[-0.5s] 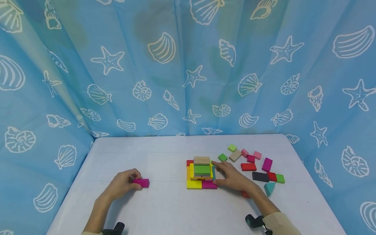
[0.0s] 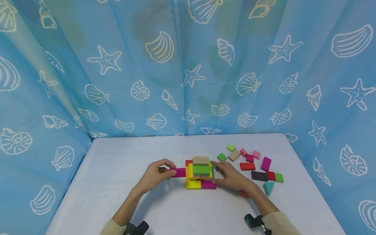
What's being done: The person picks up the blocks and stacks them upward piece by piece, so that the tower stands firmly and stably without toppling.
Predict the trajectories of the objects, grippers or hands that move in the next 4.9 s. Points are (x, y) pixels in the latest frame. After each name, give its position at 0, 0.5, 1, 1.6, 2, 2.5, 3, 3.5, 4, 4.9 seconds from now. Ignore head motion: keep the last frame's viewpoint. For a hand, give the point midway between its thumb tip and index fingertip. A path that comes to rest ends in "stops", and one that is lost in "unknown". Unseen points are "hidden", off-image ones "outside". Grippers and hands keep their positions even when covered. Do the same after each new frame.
magenta rectangular block: (178, 172) (193, 169) (198, 169) (202, 168) stops
left hand: (179, 168) (193, 162) (196, 159) (201, 158) (202, 159) (193, 158) (192, 170) stops
right hand: (213, 170) (213, 170) (213, 171) (214, 170) (213, 170) (214, 170) (213, 170) (217, 164) (240, 154) (255, 158)

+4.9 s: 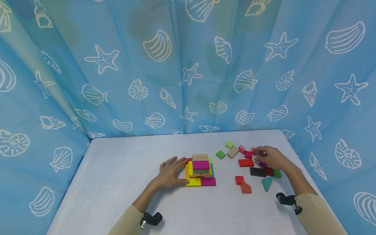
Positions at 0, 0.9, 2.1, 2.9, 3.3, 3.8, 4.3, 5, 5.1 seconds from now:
red rectangular block: (246, 163) (245, 164) (203, 155) stops
tan wooden rectangular block: (233, 152) (233, 152) (233, 152) (233, 152) (232, 153) (231, 154) (234, 156) (205, 164) (205, 165)
right hand: (253, 155) (247, 161) (205, 152) (203, 153) (209, 147) (229, 150) (232, 152) (206, 159) (207, 159)

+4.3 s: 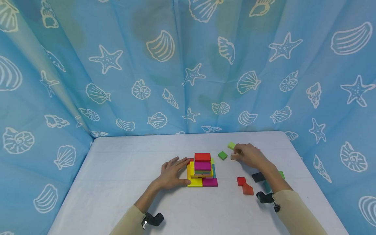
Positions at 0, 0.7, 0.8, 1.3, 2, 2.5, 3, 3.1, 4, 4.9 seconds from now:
tan wooden rectangular block: (236, 157) (207, 165) (207, 166) (209, 165) (205, 164) stops
green square block: (223, 155) (223, 155) (223, 155) (223, 155) (223, 155) (223, 155) (223, 155) (223, 155) (209, 151) (207, 154)
right hand: (235, 153) (208, 160) (209, 160) (212, 154) (208, 153) (206, 151) (223, 153) (223, 155) (211, 152) (208, 154)

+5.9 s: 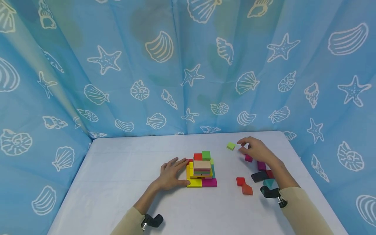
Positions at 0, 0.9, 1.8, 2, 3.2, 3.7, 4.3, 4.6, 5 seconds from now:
pink square block: (243, 149) (235, 144) (198, 155) stops
crimson square block: (248, 159) (248, 159) (248, 159) (248, 159) (248, 159) (249, 157) (230, 147) (217, 152) (210, 163)
right hand: (239, 146) (236, 144) (202, 154) (201, 154) (210, 149) (246, 155) (230, 147) (218, 153) (211, 163)

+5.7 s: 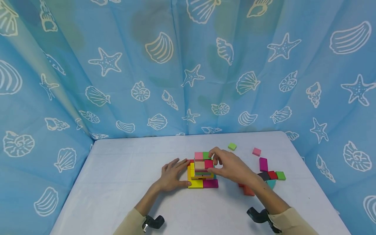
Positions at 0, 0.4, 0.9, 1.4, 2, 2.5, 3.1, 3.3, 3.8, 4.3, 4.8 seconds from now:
lime green square block: (232, 146) (232, 146) (232, 146) (233, 146) (219, 141) (199, 159) (199, 162) stops
right hand: (212, 163) (210, 163) (216, 152) (233, 144) (219, 141) (200, 160) (200, 164) (200, 164) (200, 164) (225, 153) (262, 162)

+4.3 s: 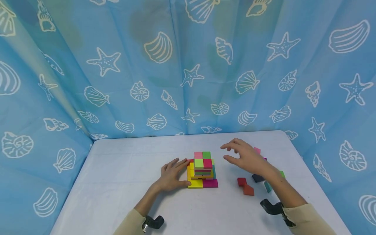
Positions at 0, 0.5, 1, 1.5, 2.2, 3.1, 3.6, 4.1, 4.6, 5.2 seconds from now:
pink square block: (257, 150) (257, 150) (257, 150) (255, 152) (209, 150) (206, 153) (206, 153) (206, 153) (206, 153) hidden
red square block: (241, 181) (241, 181) (241, 181) (241, 181) (241, 181) (241, 181) (241, 181) (241, 181) (223, 149) (196, 152)
right hand: (224, 153) (262, 162) (264, 160) (253, 151) (211, 151) (208, 154) (228, 163) (240, 182) (220, 150) (196, 153)

